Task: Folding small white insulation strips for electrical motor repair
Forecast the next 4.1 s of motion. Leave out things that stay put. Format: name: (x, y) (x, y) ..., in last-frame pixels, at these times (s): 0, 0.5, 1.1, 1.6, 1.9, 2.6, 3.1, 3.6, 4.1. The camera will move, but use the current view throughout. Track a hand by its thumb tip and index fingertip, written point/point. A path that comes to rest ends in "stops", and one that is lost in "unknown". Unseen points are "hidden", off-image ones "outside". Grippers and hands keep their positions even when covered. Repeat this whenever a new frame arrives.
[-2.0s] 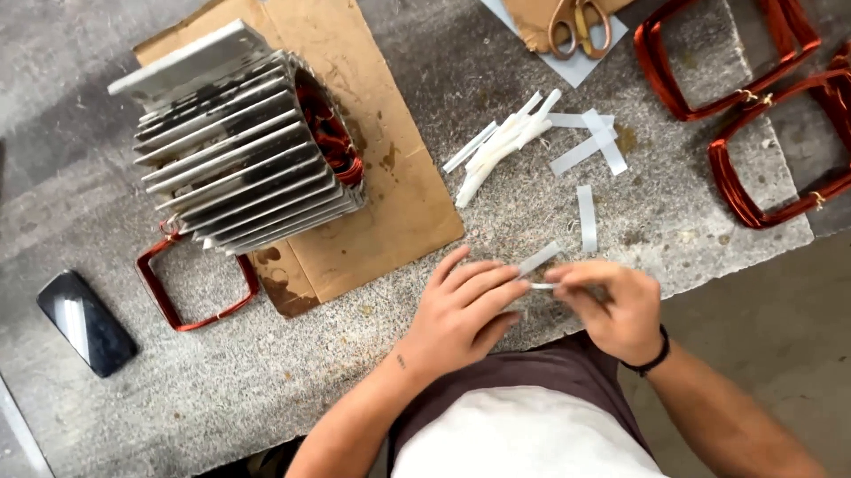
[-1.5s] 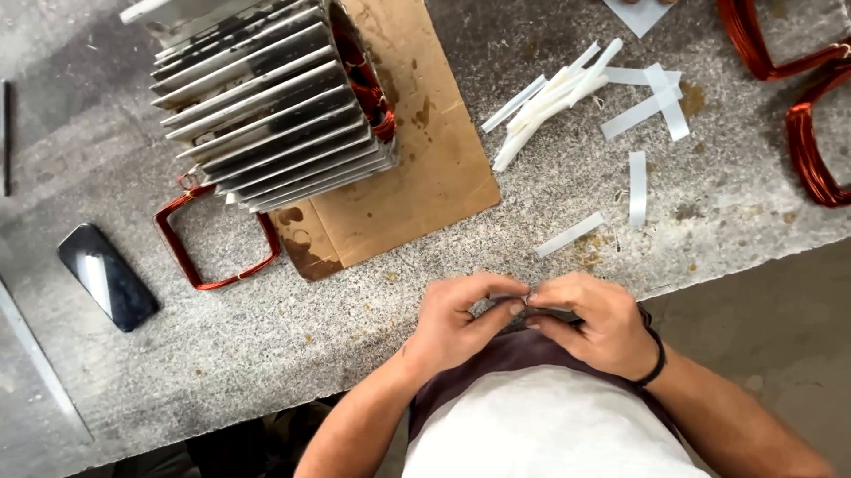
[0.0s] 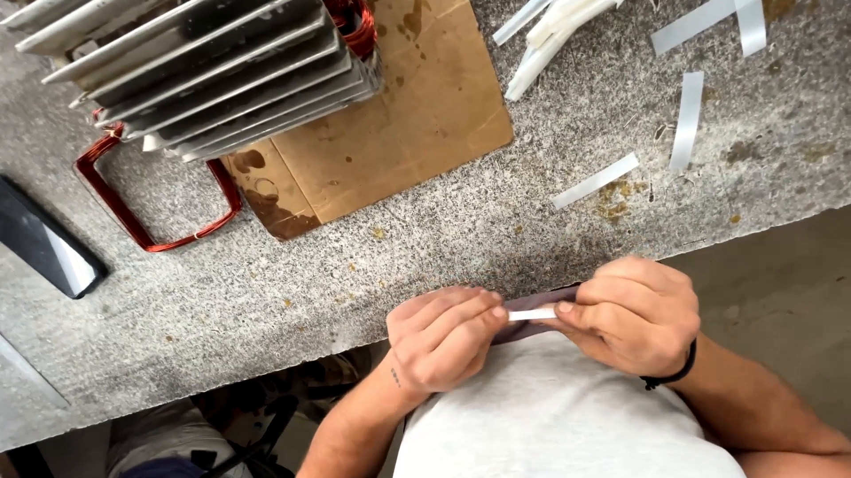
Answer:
small white insulation strip: (532, 315) (521, 304) (549, 329) (542, 293) (530, 305) (528, 294) (518, 305) (531, 316) (534, 302)
left hand: (498, 315)/(502, 318) (504, 307)/(496, 309) (512, 331)/(503, 334) (540, 328)/(529, 299) (519, 311)/(516, 295) (517, 302)/(518, 291) (513, 306)/(515, 302) (505, 315)/(504, 319) (520, 309)/(506, 309)
right hand: (552, 307)/(572, 314) (542, 309)/(533, 286) (540, 342)/(589, 323) (542, 298)/(539, 292) (523, 312)/(519, 297) (536, 297)/(531, 287) (524, 302)/(520, 301) (542, 310)/(560, 314) (548, 313)/(549, 291)

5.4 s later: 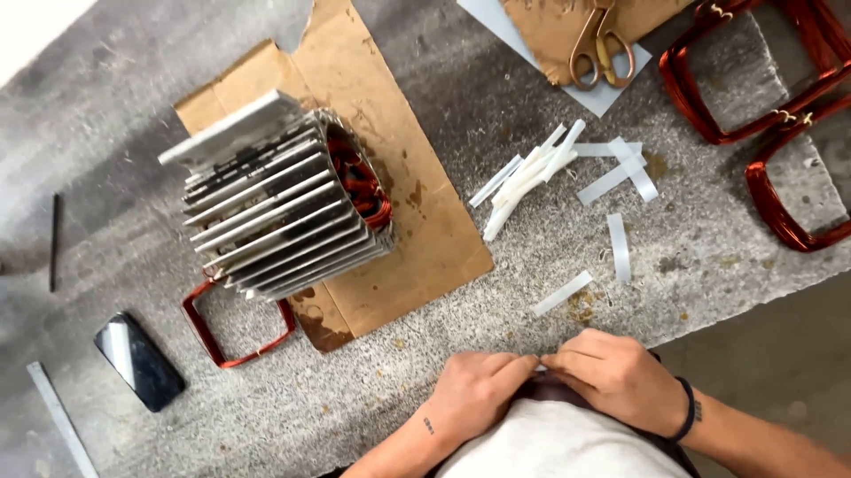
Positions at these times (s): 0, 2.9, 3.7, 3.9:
small white insulation strip: (562, 293) hidden hidden (519, 319)

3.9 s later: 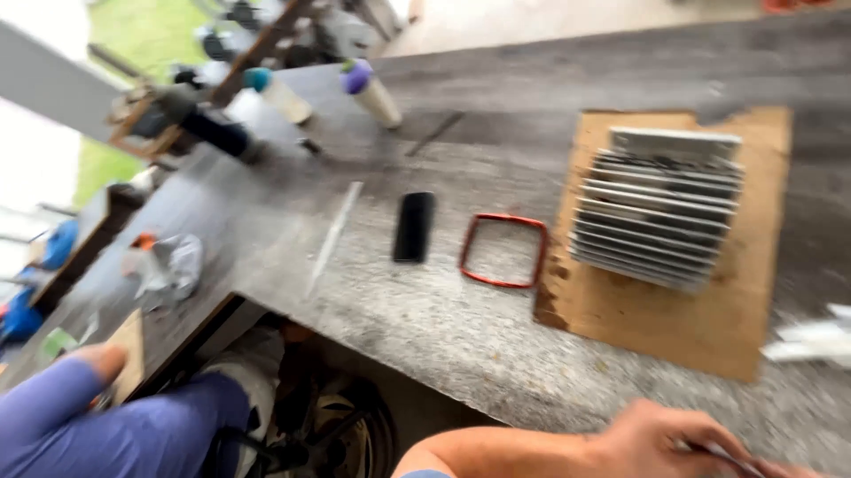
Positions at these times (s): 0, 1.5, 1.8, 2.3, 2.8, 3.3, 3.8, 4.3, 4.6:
small white insulation strip: (729, 459) (715, 474) (697, 456) (724, 471) outside outside (703, 463) stops
left hand: (727, 456)/(738, 455) (693, 440)/(679, 446) (698, 444)/(697, 446) (692, 448)/(691, 445) (716, 471)/(703, 462) (691, 451)/(694, 452) (695, 453)/(708, 449) (705, 452)/(715, 447) (699, 453)/(706, 453)
right hand: (766, 461)/(764, 453) outside (722, 468)/(712, 448) (724, 476)/outside outside/(718, 470) outside/(738, 460) (720, 465)/(719, 456) stops

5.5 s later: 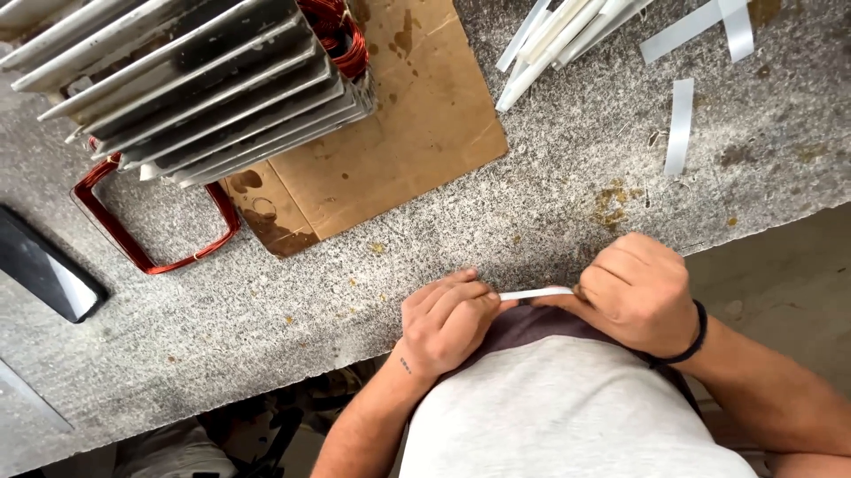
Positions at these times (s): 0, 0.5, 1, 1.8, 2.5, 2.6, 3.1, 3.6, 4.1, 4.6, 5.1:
small white insulation strip: (535, 293) (520, 295) (542, 286) (623, 129) hidden hidden hidden hidden hidden hidden hidden
small white insulation strip: (679, 126) (679, 126) (679, 126) (679, 126) (633, 292) (625, 292) (553, 271) (542, 271) (538, 305) (519, 310) (524, 320)
left hand: (502, 295)/(496, 298) (517, 307)/(512, 291) (530, 299)/(519, 281) (599, 127)/(603, 119) (631, 308)/(641, 246) (615, 304)/(624, 263) (563, 291)/(570, 262) (535, 284)/(534, 274) (529, 303)/(540, 309) (484, 319)/(482, 328) (513, 325)/(493, 339)
right hand: (540, 289)/(593, 295) (532, 303)/(530, 288) (550, 287)/(549, 269) (635, 138)/(638, 131) (650, 305)/(660, 296) (613, 295)/(634, 288) (576, 282)/(572, 273) (554, 273)/(551, 263) (556, 304)/(551, 299) (558, 326)/(625, 329) (537, 330)/(526, 316)

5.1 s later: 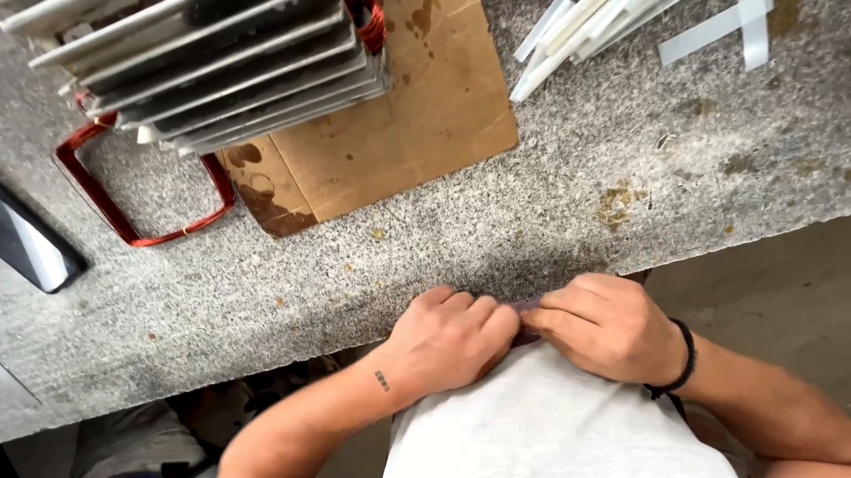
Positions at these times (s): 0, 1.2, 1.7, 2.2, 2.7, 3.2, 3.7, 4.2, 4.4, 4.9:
small white insulation strip: (520, 316) (541, 310) (538, 290) (538, 285) (537, 293) (552, 291) (554, 291) (546, 290) (551, 287) (616, 62)
small white insulation strip: (713, 29) (713, 29) (713, 29) (713, 29) (713, 29) (713, 29) (713, 29) (713, 29) (713, 29) (620, 133)
left hand: (512, 320)/(491, 333) (551, 332)/(543, 286) (532, 295)/(527, 283) (531, 279)/(530, 284) (524, 282)/(514, 295) (529, 295)/(511, 294) (540, 297)/(535, 285) (538, 292)/(538, 281) (540, 287)/(537, 280) (614, 71)/(599, 10)
right hand: (536, 326)/(525, 312) (550, 318)/(546, 313) (553, 298)/(554, 282) (547, 283)/(544, 283) (545, 290)/(566, 299) (557, 316)/(588, 254) (562, 289)/(591, 293) (557, 291)/(558, 287) (573, 288)/(567, 284) (582, 231)/(605, 174)

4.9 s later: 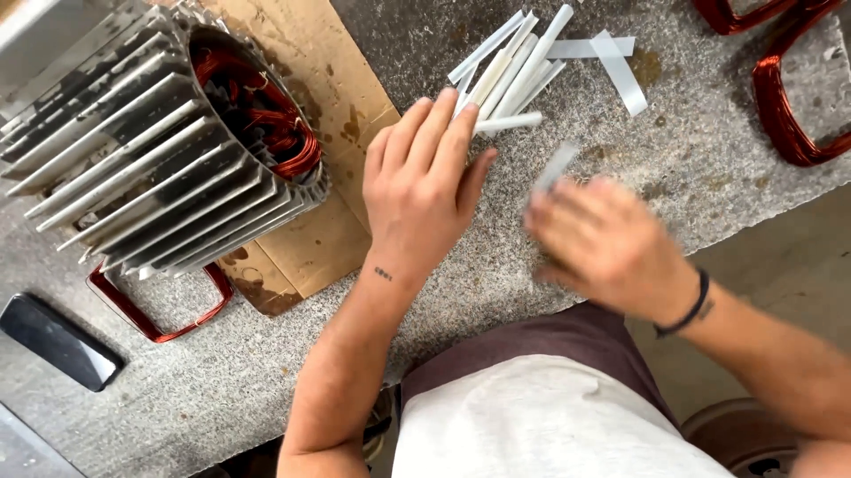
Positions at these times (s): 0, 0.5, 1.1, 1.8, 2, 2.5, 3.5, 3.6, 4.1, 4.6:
small white insulation strip: (552, 173) (539, 324) (508, 305) (510, 355) (526, 373) (499, 356) (510, 331) (498, 329) (508, 333) (507, 346)
left hand: (496, 148)/(473, 104) (545, 349)/(544, 311) (501, 330)/(489, 299) (487, 361)/(481, 366) (480, 385)/(474, 386) (486, 371)/(484, 354) (515, 368)/(499, 352) (504, 353)/(490, 316) (499, 342)/(503, 328) (493, 348)/(496, 345)
right hand: (530, 267)/(528, 219) (546, 340)/(547, 336) (507, 320)/(506, 308) (514, 355)/(523, 350) (516, 386)/(555, 366) (509, 370)/(499, 353) (510, 342)/(506, 338) (509, 342)/(507, 341) (511, 340)/(506, 324) (508, 344)/(506, 341)

